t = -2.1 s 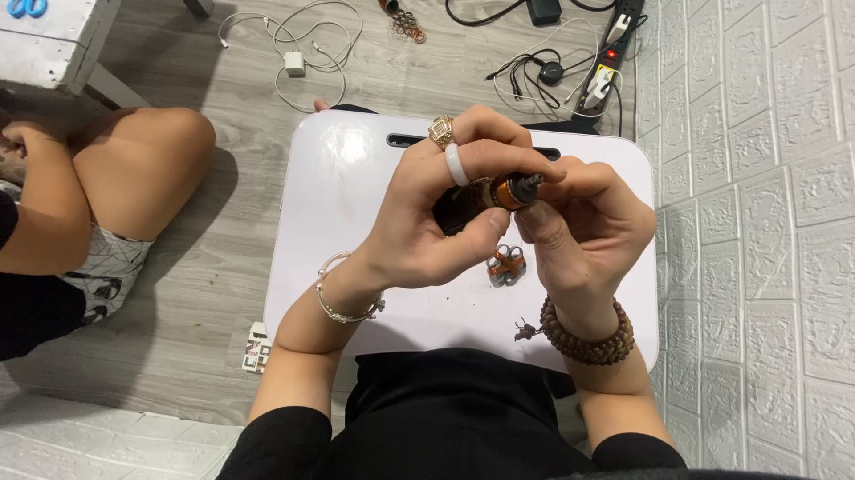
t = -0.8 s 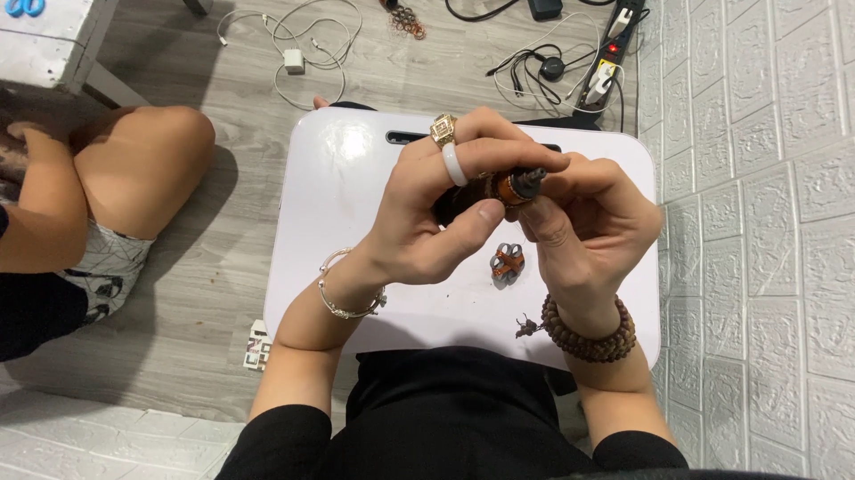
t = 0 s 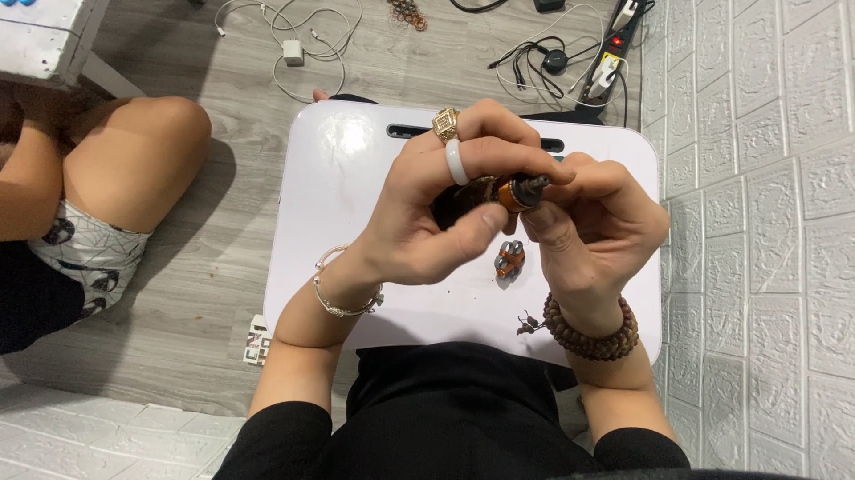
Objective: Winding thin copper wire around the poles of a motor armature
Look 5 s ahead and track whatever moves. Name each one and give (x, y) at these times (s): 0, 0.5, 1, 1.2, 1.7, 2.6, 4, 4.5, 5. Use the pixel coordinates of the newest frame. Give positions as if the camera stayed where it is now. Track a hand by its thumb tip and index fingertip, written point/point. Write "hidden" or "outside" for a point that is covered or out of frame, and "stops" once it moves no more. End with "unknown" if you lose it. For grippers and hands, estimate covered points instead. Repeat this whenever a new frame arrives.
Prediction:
motor armature with copper winding: (494, 196) (490, 200) (488, 200) (488, 204) (520, 182) (490, 198) (497, 202) (509, 193) (499, 197)
flower-shaped metal spool of copper wire: (509, 260) (509, 260) (514, 267) (516, 270) (518, 271) (506, 296) (496, 290) stops
left hand: (495, 228)/(553, 181) (490, 237)/(541, 194) (503, 232)/(542, 192) (513, 233)/(550, 190) (519, 191)/(566, 151) (496, 231)/(551, 180) (511, 221)/(563, 179) (504, 216)/(558, 165) (500, 222)/(554, 183)

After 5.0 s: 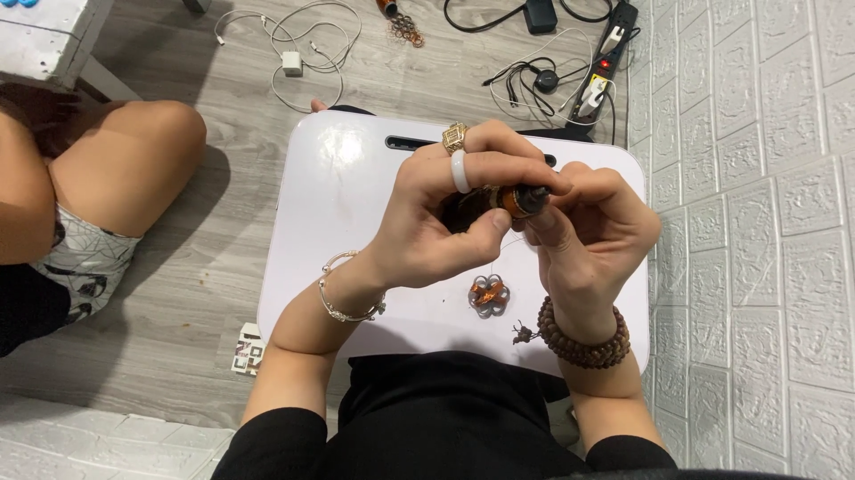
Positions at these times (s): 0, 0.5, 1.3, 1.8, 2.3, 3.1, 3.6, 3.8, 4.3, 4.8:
motor armature with copper winding: (498, 204) (496, 202) (502, 196) (518, 185) (504, 199) (503, 209) (529, 178) (521, 176) (510, 198) (529, 190)
left hand: (498, 228)/(551, 192) (503, 232)/(550, 186) (513, 225)/(565, 164) (525, 213)/(562, 150) (507, 217)/(560, 185) (516, 247)/(571, 190) (534, 203)/(571, 140) (522, 192)/(570, 144) (532, 228)/(571, 164) (541, 217)/(569, 156)
right hand: (535, 217)/(549, 207) (527, 217)/(543, 203) (539, 205)/(553, 198) (545, 199)/(557, 189) (533, 227)/(544, 200) (534, 228)/(551, 212) (559, 191)/(568, 182) (549, 193)/(559, 183) (552, 211)/(563, 199) (556, 211)/(571, 209)

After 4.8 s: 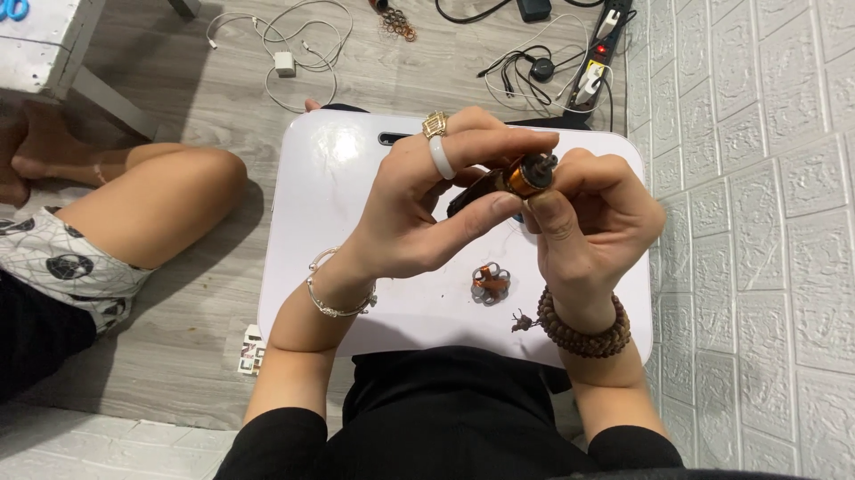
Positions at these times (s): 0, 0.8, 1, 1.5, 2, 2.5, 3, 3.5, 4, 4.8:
motor armature with copper winding: (508, 181) (492, 186) (488, 187) (491, 189) (501, 183) (505, 178) (497, 191) (510, 195) (495, 198) (490, 203)
left hand: (522, 208)/(546, 145) (494, 209)/(543, 158) (491, 207)/(535, 169) (493, 212)/(541, 167) (514, 213)/(546, 136) (513, 201)/(530, 137) (501, 211)/(523, 162) (510, 217)/(540, 168) (503, 227)/(543, 174) (502, 236)/(538, 191)
right hand: (537, 201)/(553, 198) (529, 196)/(540, 188) (520, 197)/(534, 191) (523, 197)/(538, 189) (539, 197)/(547, 192) (538, 197)/(549, 185) (534, 202)/(546, 194) (542, 211)/(555, 201) (531, 215)/(546, 201) (528, 220)/(547, 212)

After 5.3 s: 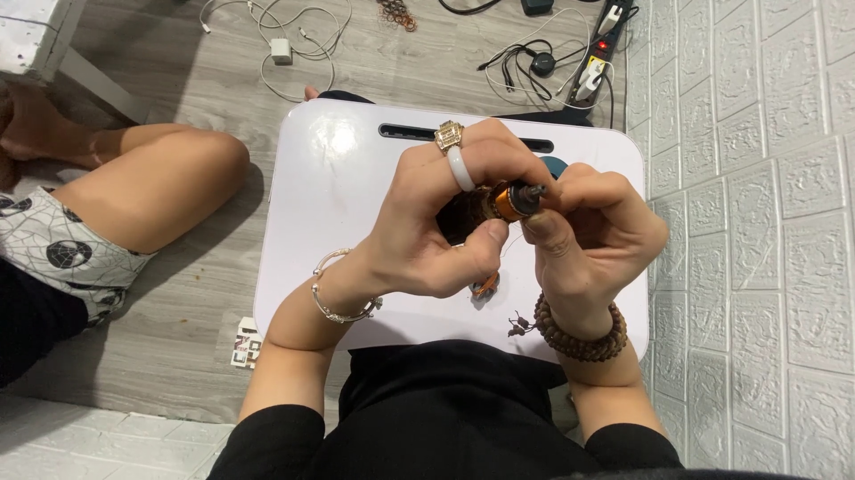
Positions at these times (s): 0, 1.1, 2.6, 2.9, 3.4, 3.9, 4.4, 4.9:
motor armature with copper winding: (494, 204) (503, 204) (486, 216) (487, 220) (486, 217) (489, 226) (515, 213) (523, 198)
left hand: (499, 245)/(544, 192) (501, 229)/(559, 193) (494, 252)/(543, 198) (502, 247)/(539, 200) (490, 253)/(546, 203) (502, 258)/(544, 217) (521, 247)/(574, 172) (510, 208)/(569, 167)
right hand: (534, 220)/(551, 208) (540, 222)/(560, 210) (532, 229)/(545, 210) (535, 231)/(550, 212) (532, 226)/(547, 210) (536, 228)/(551, 216) (554, 222)/(569, 206) (553, 214)/(566, 201)

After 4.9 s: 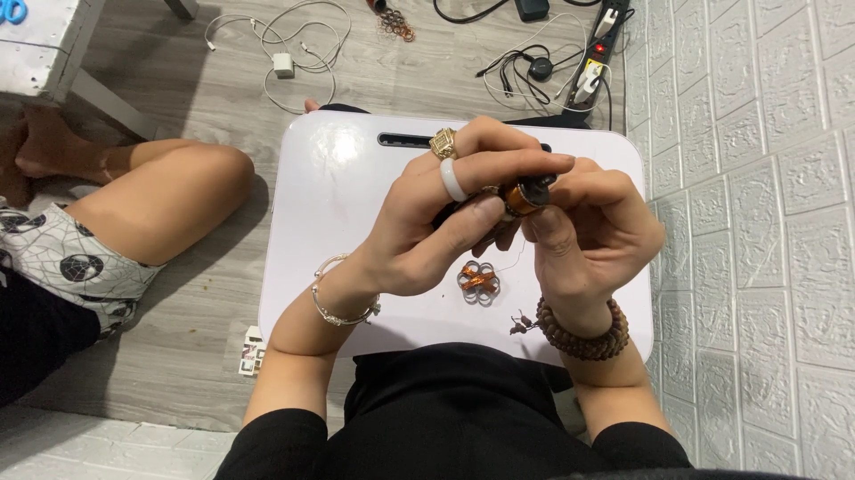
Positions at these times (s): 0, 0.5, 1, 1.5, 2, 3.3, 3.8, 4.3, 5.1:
motor armature with copper winding: (510, 200) (484, 210) (510, 199) (505, 198) (505, 193) (473, 212) (476, 216) (502, 201) (503, 205)
left hand: (498, 210)/(553, 168) (495, 244)/(547, 191) (510, 219)/(551, 154) (499, 199)/(554, 161) (516, 218)/(542, 127) (481, 229)/(487, 186) (483, 240)/(496, 188) (507, 219)/(537, 179) (513, 237)/(542, 179)
right hand: (542, 215)/(555, 202) (523, 225)/(541, 202) (537, 215)/(553, 206) (533, 210)/(549, 200) (535, 207)/(551, 198) (512, 216)/(529, 214) (512, 223)/(526, 217) (527, 218)/(546, 206) (533, 225)/(552, 212)

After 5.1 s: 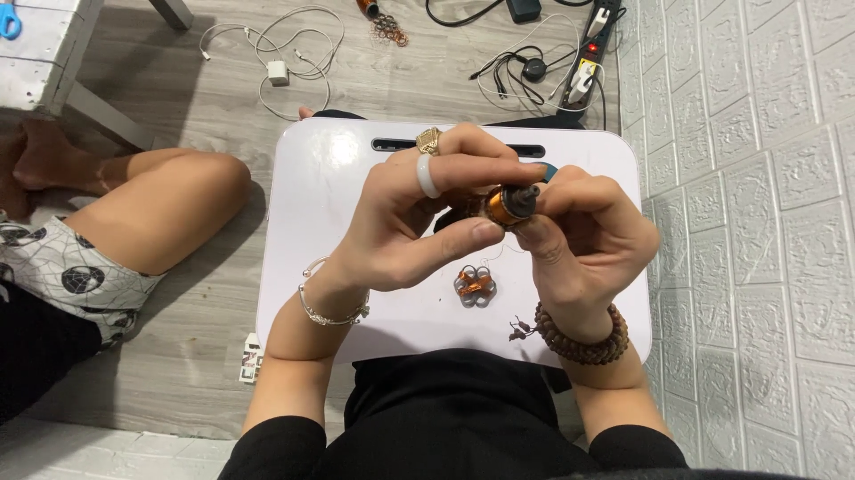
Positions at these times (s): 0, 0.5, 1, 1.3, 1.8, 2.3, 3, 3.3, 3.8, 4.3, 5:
flower-shaped metal spool of copper wire: (474, 285) (474, 285) (474, 285) (474, 285) (474, 285) (474, 285) (474, 285) (474, 285) (466, 283) (460, 293) (430, 306)
left hand: (502, 238)/(528, 180) (491, 222)/(534, 179) (499, 246)/(532, 183) (499, 220)/(525, 156) (486, 206)/(516, 161) (500, 222)/(532, 168) (492, 225)/(535, 173) (503, 236)/(532, 166) (490, 220)/(528, 169) (483, 211)/(532, 186) (503, 219)/(546, 151)
right hand: (522, 226)/(541, 213) (526, 222)/(543, 213) (516, 227)/(537, 215) (526, 219)/(540, 207) (524, 219)/(544, 209) (526, 222)/(538, 211) (520, 223)/(535, 211) (521, 220)/(536, 211) (531, 213)/(539, 206) (531, 221)/(545, 211) (538, 213)/(547, 207)

